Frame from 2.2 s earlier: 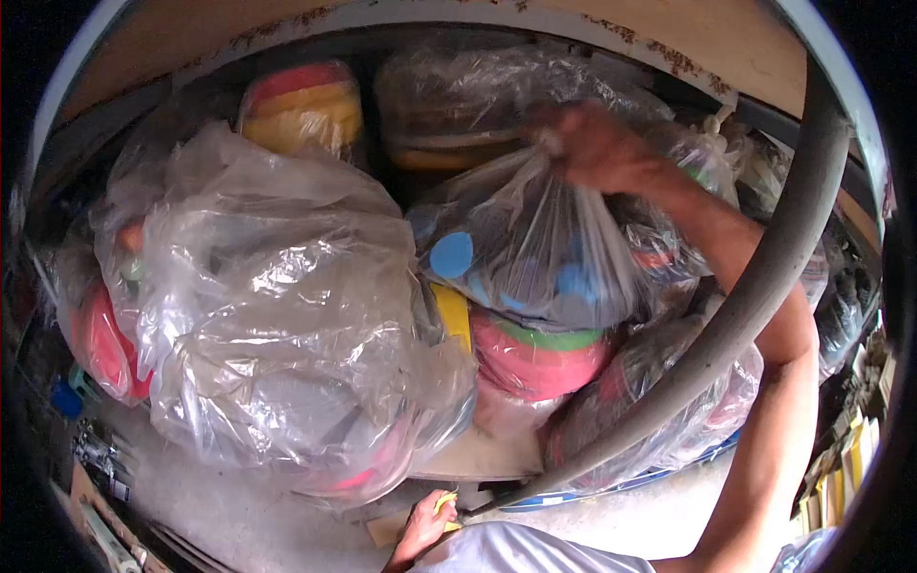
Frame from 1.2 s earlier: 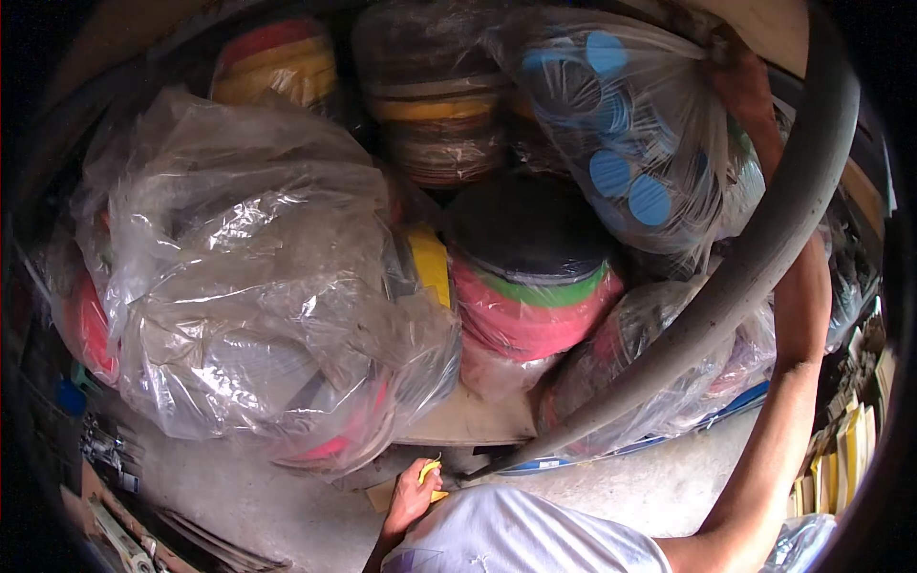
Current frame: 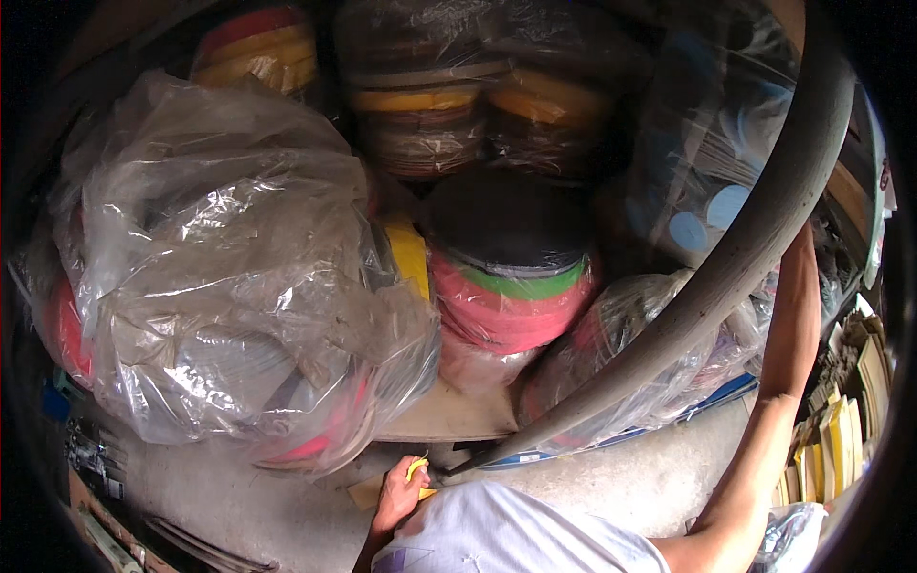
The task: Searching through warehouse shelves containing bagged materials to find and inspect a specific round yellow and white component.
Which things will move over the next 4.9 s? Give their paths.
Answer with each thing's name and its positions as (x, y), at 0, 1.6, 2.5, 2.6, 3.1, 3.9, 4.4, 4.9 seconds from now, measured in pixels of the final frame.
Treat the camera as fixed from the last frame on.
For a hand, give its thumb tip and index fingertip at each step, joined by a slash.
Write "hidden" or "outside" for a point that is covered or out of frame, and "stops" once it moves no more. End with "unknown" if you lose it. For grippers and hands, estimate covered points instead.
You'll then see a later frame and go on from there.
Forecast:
knotted plastic bag of blue discs: (705, 158) (562, 195) (587, 195) stops
small yellow fabric swatch: (418, 474) (429, 481) (368, 483) (369, 482) (371, 476) (369, 476) (373, 484) (377, 491)
left hand: (422, 470)/(425, 465) (435, 477)/(436, 473) (377, 484)/(378, 480) (375, 484)/(377, 480) (379, 480)/(381, 479) (374, 481)/(375, 477) (378, 490)/(380, 484) (383, 492)/(384, 488)
right hand: (794, 112)/(788, 103) (606, 116)/(609, 109) (680, 365)/(695, 306) (506, 402)/(509, 358) (415, 124)/(410, 119) (419, 145)/(420, 132) (416, 148)/(413, 131) (422, 138)/(415, 122)

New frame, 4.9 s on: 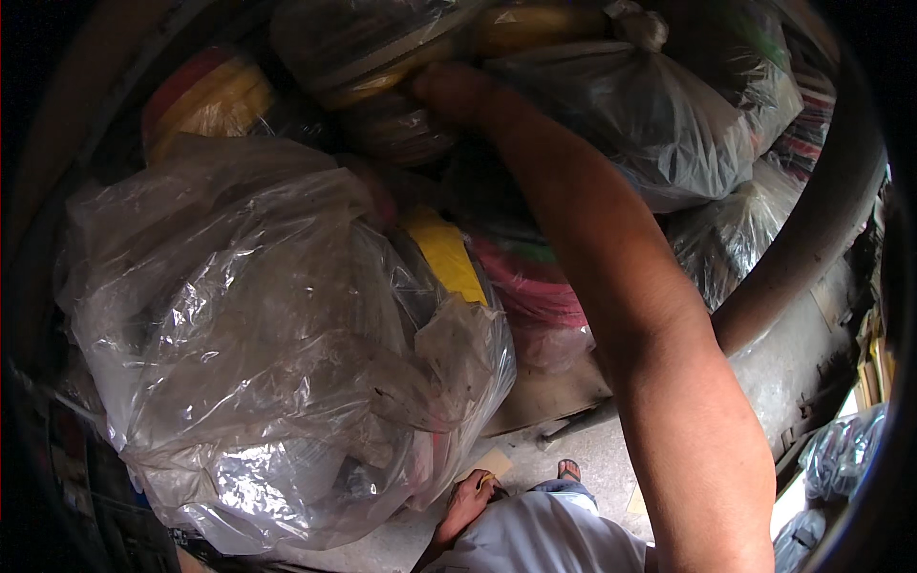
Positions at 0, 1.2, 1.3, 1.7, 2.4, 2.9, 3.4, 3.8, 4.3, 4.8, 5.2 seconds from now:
left hand: (492, 481)/(492, 476) (492, 479)/(490, 474) (493, 479)/(490, 473) (492, 479)/(490, 473) (490, 481)/(488, 475) (493, 481)/(491, 475) (492, 485)/(489, 478) (490, 483)/(489, 477) (480, 487)/(480, 481) (478, 484)/(477, 477) (476, 480)/(471, 475)
right hand: (435, 107)/(421, 93) (436, 125)/(431, 110) (434, 123)/(428, 110) (429, 111)/(424, 101) (433, 91)/(421, 86) (431, 109)/(426, 95) (434, 100)/(424, 93) (434, 72)/(423, 56) (437, 71)/(428, 58) (434, 84)/(410, 72) (434, 82)/(433, 72)

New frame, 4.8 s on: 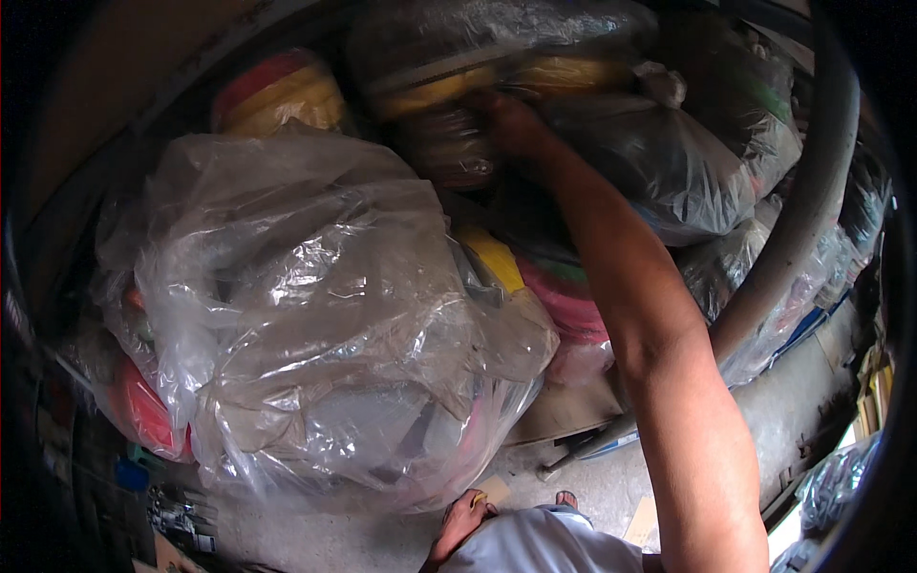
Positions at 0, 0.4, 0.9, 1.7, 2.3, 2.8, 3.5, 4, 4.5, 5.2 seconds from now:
small yellow fabric swatch: (479, 499) (478, 495) (481, 494) (485, 488) (486, 489) (486, 491) (481, 514) (505, 509) (537, 499) (542, 506)
left hand: (485, 499)/(483, 494) (481, 497)/(477, 492) (488, 496)/(486, 492) (491, 491)/(491, 484) (493, 490)/(491, 486) (493, 493)/(491, 487) (488, 516)/(485, 510) (510, 508)/(508, 509) (543, 502)/(539, 498) (552, 502)/(545, 501)
right hand: (486, 117)/(464, 103) (484, 115)/(483, 105) (479, 112)/(478, 103) (477, 157)/(474, 139) (462, 154)/(461, 122) (472, 168)/(446, 116) (461, 156)/(458, 137) (525, 235)/(521, 209) (496, 375)/(498, 302) (500, 367)/(494, 307)

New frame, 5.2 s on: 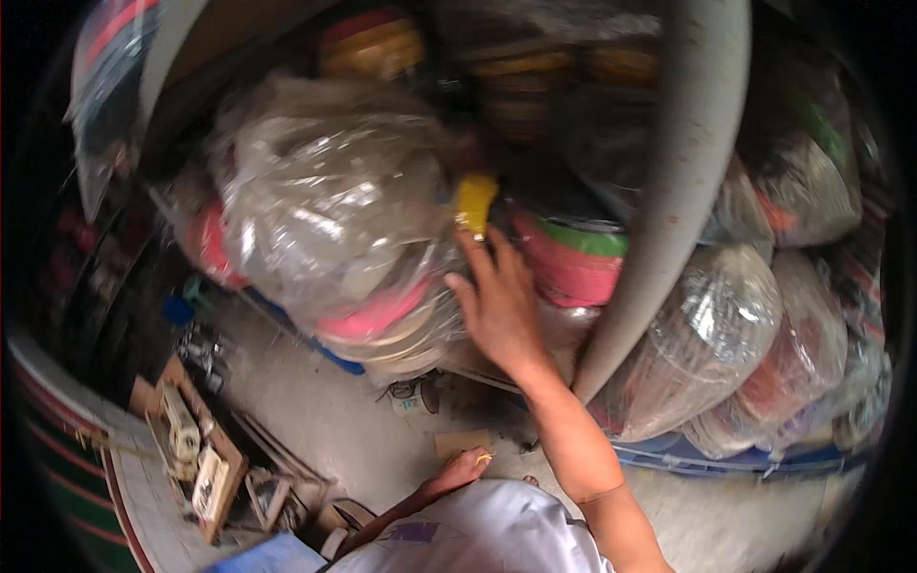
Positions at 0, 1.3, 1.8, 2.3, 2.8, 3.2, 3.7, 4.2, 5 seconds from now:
small yellow fabric swatch: (483, 458) (409, 439) (406, 442) (405, 447) (401, 420) (400, 430) (388, 434) (361, 425) (461, 481)
left hand: (492, 460)/(489, 457) (403, 443)/(415, 444) (400, 445)/(411, 445) (402, 448)/(411, 451) (399, 426)/(410, 428) (393, 433)/(416, 434) (392, 425)/(410, 424) (364, 409)/(373, 412) (453, 490)/(476, 488)
right hand: (462, 278)/(475, 229) (392, 278)/(359, 232) (397, 260)/(373, 217) (444, 418)/(445, 426) (426, 465)/(431, 432) (390, 453)/(397, 441) (375, 449)/(379, 416) (385, 458)/(390, 428) (443, 481)/(456, 471)

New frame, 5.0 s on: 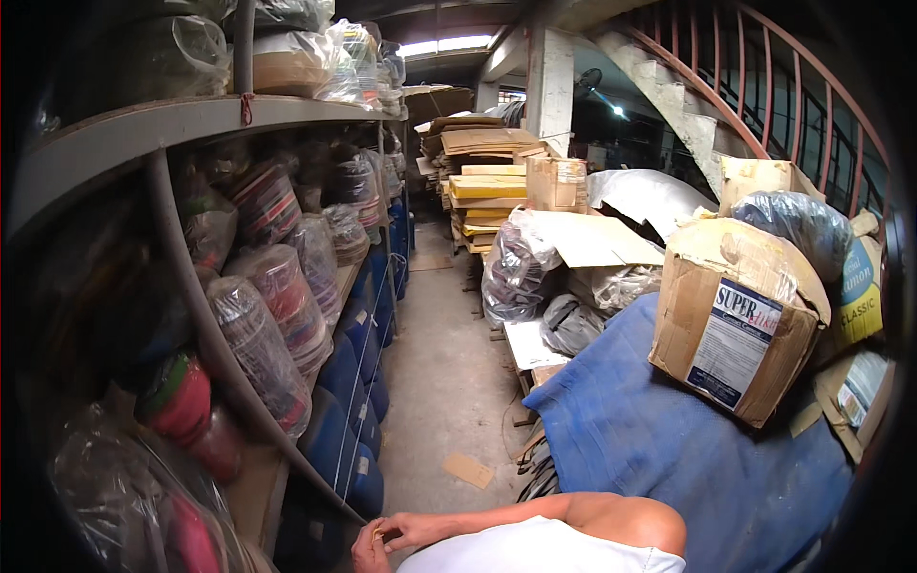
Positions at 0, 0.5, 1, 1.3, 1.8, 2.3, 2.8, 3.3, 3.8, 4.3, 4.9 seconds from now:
small yellow fabric swatch: (381, 537) (387, 572) outside (377, 572) (394, 569) (404, 565) outside outside outside outside hidden
large clear bag of round fabric pieces: (129, 494) (129, 494) (129, 494) (129, 494) (129, 494) (114, 532) (125, 524) (112, 513) (109, 532) hidden hidden
left hand: (389, 537)/(381, 523) (361, 565)/(362, 549) outside outside (254, 539)/(238, 518) (184, 525)/(172, 508) (180, 527)/(171, 512) (186, 532)/(177, 517) (211, 516)/(195, 504) outside outside
right hand: (390, 553)/(378, 549) (379, 571)/(371, 571) outside (379, 570)/(382, 570) (395, 565)/(399, 565) (406, 557)/(408, 560) (417, 568)/(424, 570) outside outside outside unknown

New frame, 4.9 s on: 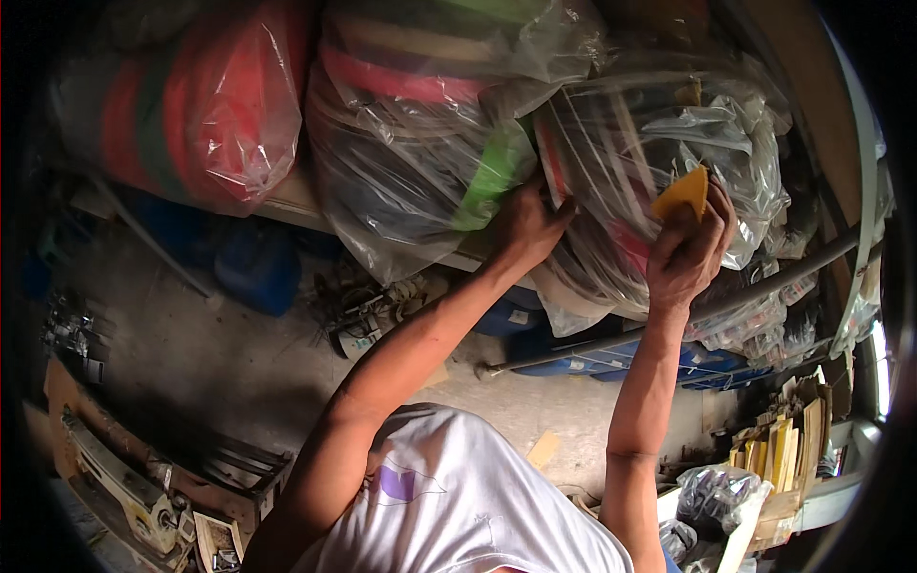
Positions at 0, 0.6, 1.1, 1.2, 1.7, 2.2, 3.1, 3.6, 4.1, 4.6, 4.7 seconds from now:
small yellow fabric swatch: (683, 196) (771, 182) (785, 205) (782, 211) (746, 234) (724, 242) (647, 234) (633, 261) (696, 241) (694, 250) (698, 256)
large clear bag of round fabric pieces: (659, 172) (671, 162) (685, 161) (683, 164) (680, 169) (695, 170) (694, 175) (698, 171) (692, 162) (681, 170) (683, 176)
left hand: (577, 202)/(566, 184) (535, 232)/(532, 194) (510, 218)/(520, 186) (512, 218)/(521, 187) (540, 217)/(548, 191) (575, 216)/(584, 195) (642, 179)/(665, 158) (635, 188)/(652, 166) (637, 195)/(653, 170) (635, 202)/(655, 176) (628, 217)/(653, 186)
right hand: (692, 208)/(699, 197) (768, 187)/(777, 181) (781, 206)/(791, 204) (778, 213)/(790, 212) (746, 239)/(755, 234) (728, 248)/(734, 239) (662, 240)/(654, 246) (649, 272)/(658, 266) (708, 246)/(713, 239) (703, 255)/(706, 243) (708, 275)/(710, 261)

